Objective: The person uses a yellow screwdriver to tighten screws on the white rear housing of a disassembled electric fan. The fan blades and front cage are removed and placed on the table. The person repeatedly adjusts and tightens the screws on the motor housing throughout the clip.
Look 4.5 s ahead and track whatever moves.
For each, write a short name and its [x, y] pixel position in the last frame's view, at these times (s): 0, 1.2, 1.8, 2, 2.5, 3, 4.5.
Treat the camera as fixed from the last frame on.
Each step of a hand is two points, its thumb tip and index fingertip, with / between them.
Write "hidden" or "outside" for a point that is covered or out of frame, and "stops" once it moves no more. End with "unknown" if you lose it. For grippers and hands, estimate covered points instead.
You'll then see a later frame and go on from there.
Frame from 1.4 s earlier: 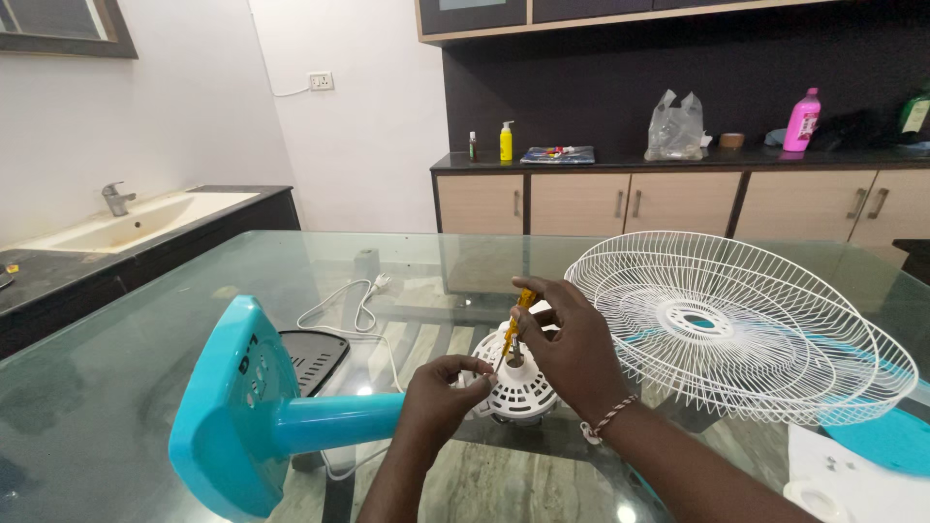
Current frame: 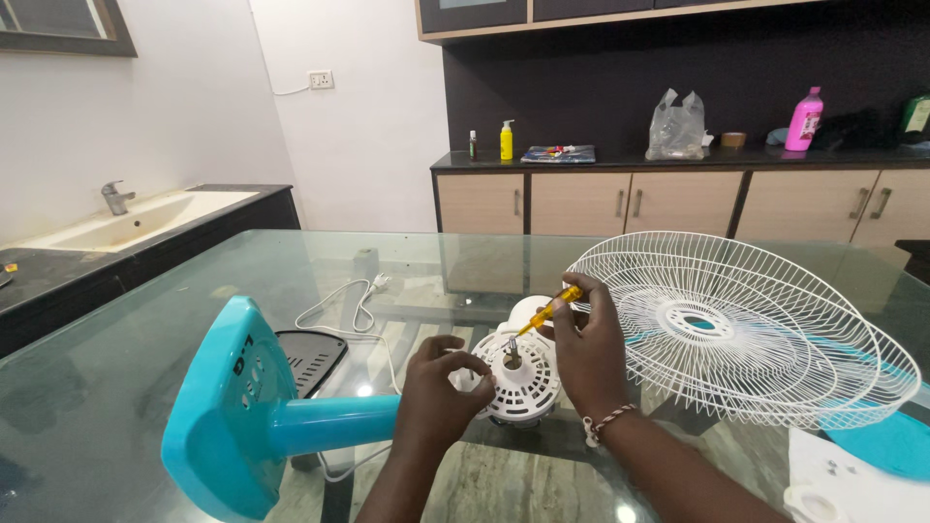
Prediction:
yellow screwdriver: [543, 314] [563, 342] [568, 337] [565, 336] [559, 335] [560, 334] [579, 380]
teal fan body with white motor housing: [341, 421] [360, 411] [365, 408] [362, 410] [359, 409] stops
left hand: [492, 381]/[484, 372] [500, 385]/[496, 372] [509, 382]/[507, 377] [515, 384]/[514, 377] [509, 390]/[513, 371] [514, 398]/[518, 374] [507, 413]/[510, 405]
right hand: [556, 298]/[561, 278] [585, 343]/[599, 323] [585, 335]/[604, 317] [582, 336]/[601, 316] [575, 332]/[593, 312] [574, 332]/[591, 311] [592, 375]/[594, 332]

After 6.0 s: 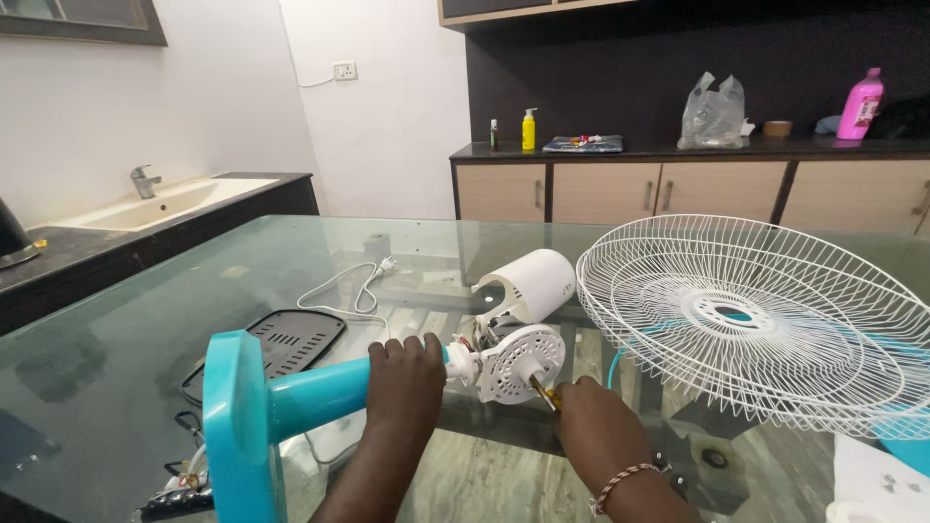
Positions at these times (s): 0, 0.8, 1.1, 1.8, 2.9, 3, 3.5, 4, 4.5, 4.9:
yellow screwdriver: [554, 398] [564, 368] [577, 360] [561, 379] [533, 375] [535, 376] [563, 375] [559, 374] [565, 372] [583, 331]
teal fan body with white motor housing: [331, 392] [315, 386] [359, 388] [367, 397] [359, 402] [358, 402] [316, 393] [319, 390] [334, 388] [336, 388]
left hand: [429, 369]/[424, 352] [431, 388]/[413, 368] [433, 386]/[418, 363] [434, 389]/[420, 373] [434, 401]/[416, 390] [436, 401]/[414, 391] [435, 394]/[433, 363] [459, 378]/[443, 295] [513, 371]/[490, 306] [514, 376]/[490, 309]
right hand: [565, 413]/[565, 412] [562, 379]/[566, 368] [561, 358]/[565, 359] [542, 376]/[541, 377] [508, 385]/[512, 359] [508, 386]/[514, 358] [531, 384]/[535, 342] [530, 382]/[534, 344] [540, 381]/[537, 344] [555, 327]/[559, 317]

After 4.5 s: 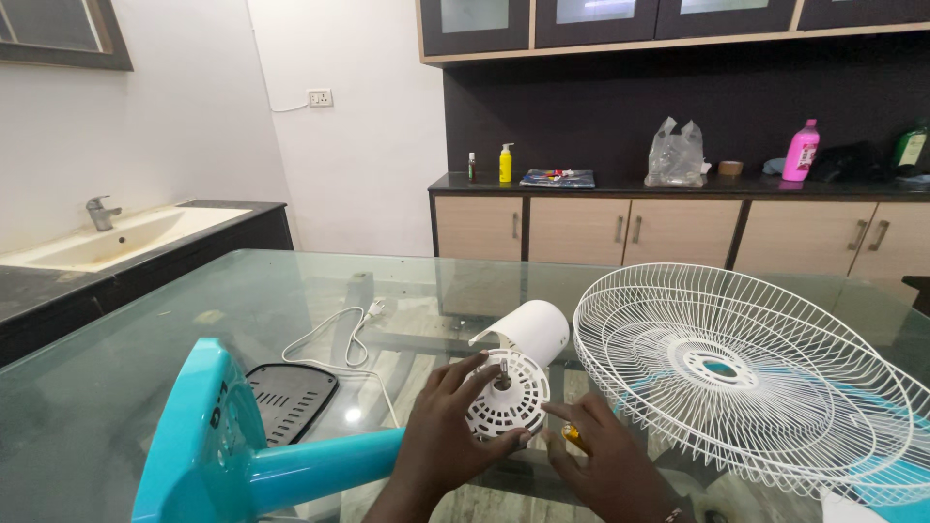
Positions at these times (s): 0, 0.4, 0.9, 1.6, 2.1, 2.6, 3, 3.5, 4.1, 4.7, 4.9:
yellow screwdriver: [573, 434] [589, 392] [575, 378] [536, 395] [554, 358] [517, 338] [519, 331] [524, 339] stops
teal fan body with white motor housing: [334, 465] [337, 465] [338, 465] [341, 467] [338, 465] [342, 457] [344, 452] [369, 441] [368, 443] [374, 442] [210, 401]
left hand: [523, 439]/[497, 368] [524, 443]/[496, 371] [523, 443]/[497, 373] [527, 446]/[501, 375] [526, 449]/[477, 365] [526, 456]/[475, 368] [486, 419]/[485, 370] [489, 411]/[488, 375] [501, 426]/[492, 373] [486, 420]/[485, 374] [484, 416]/[484, 377]
right hand: [548, 445]/[542, 405] [561, 389]/[563, 376] [545, 388]/[539, 387] [520, 410]/[541, 404] [536, 371]/[542, 372] [497, 353]/[499, 347] [499, 342]/[510, 337] [509, 349]/[522, 357] [507, 353]/[516, 356] [509, 347]/[517, 345] [504, 347]/[516, 346]

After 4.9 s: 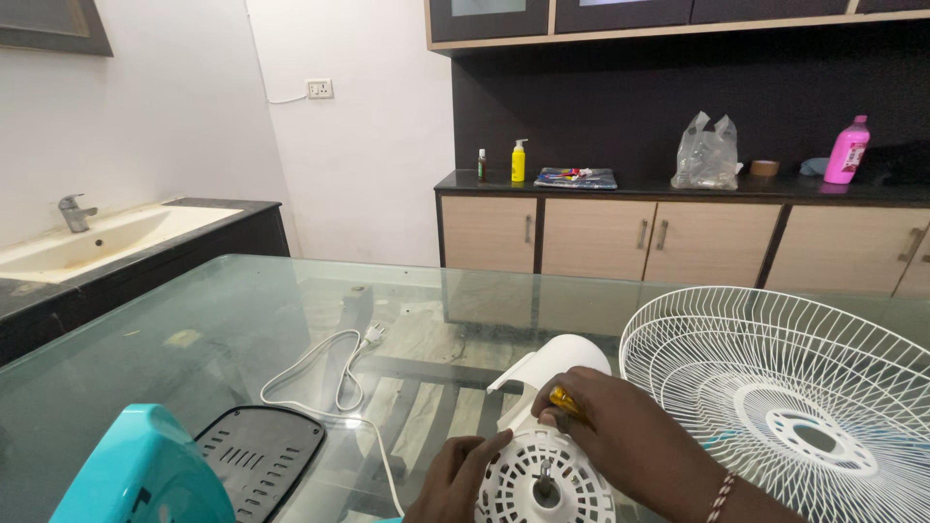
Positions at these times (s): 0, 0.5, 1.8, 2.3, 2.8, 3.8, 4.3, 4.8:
yellow screwdriver: [562, 401] [550, 415] [542, 424] [612, 410] [636, 431] outside [658, 441] [609, 420]
teal fan body with white motor housing: [153, 479] [144, 473] outside outside outside outside stops
left hand: [503, 486]/[503, 435] [497, 480]/[503, 435] [470, 491]/[483, 446] [500, 516]/[481, 435] outside/[488, 441] outside/[491, 443] outside/[483, 448] outside/[487, 447]
right hand: [536, 417]/[548, 411] [537, 437]/[532, 419] [541, 451]/[539, 433] [566, 415]/[587, 429] [596, 438]/[606, 449] outside [626, 423]/[660, 476] [579, 424]/[597, 433]

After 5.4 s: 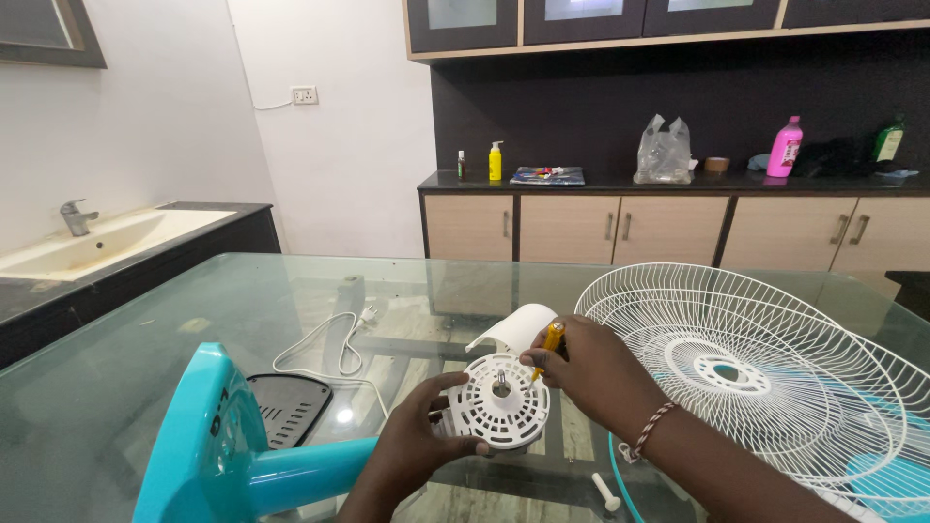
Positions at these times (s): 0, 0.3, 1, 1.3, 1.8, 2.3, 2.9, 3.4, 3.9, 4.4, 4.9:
right hand: [523, 358]/[542, 361] [516, 369]/[539, 349] [514, 356]/[524, 338] [528, 356]/[515, 329] [533, 362]/[542, 353] [527, 397]/[537, 390] [530, 405]/[535, 392] [527, 398]/[541, 389] [530, 400]/[529, 379] [528, 407]/[532, 387] [530, 400]/[533, 382]

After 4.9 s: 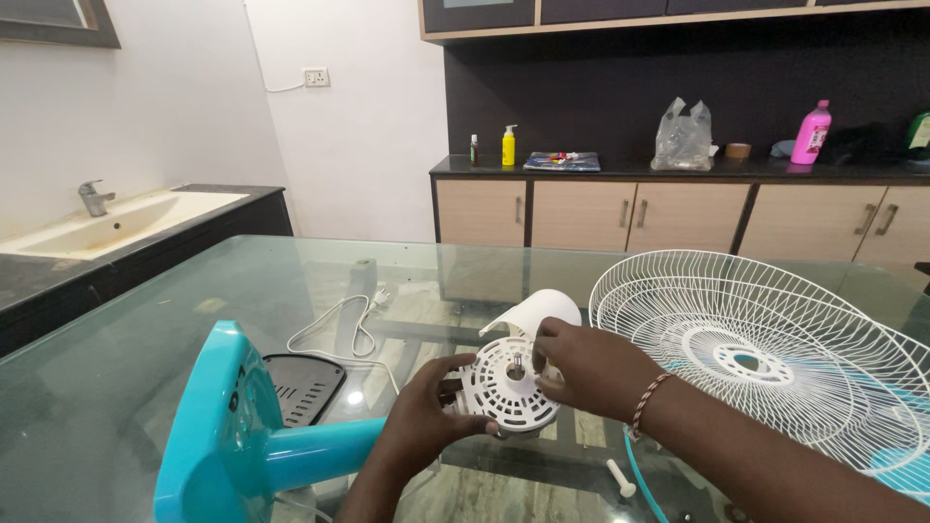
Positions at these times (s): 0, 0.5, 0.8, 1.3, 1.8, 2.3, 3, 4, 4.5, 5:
yellow screwdriver: hidden [546, 375] [543, 360] [546, 364] [542, 360] [549, 357] [579, 342] [603, 416] [585, 384] [587, 382]
left hand: [498, 432]/[474, 360] [499, 436]/[473, 362] [499, 434]/[473, 360] [499, 435]/[473, 360] [498, 433]/[474, 360] [497, 433]/[472, 361] [494, 430]/[472, 359] [494, 436]/[476, 361] [510, 443]/[471, 358] [520, 443]/[483, 358]
right hand: [541, 386]/[545, 368] [542, 386]/[543, 382] [538, 385]/[538, 364] [541, 388]/[522, 348] [541, 384]/[525, 348] [541, 381]/[531, 350] [557, 361]/[562, 332] [577, 358]/[559, 369] [550, 355]/[542, 358] [546, 357]/[542, 356]

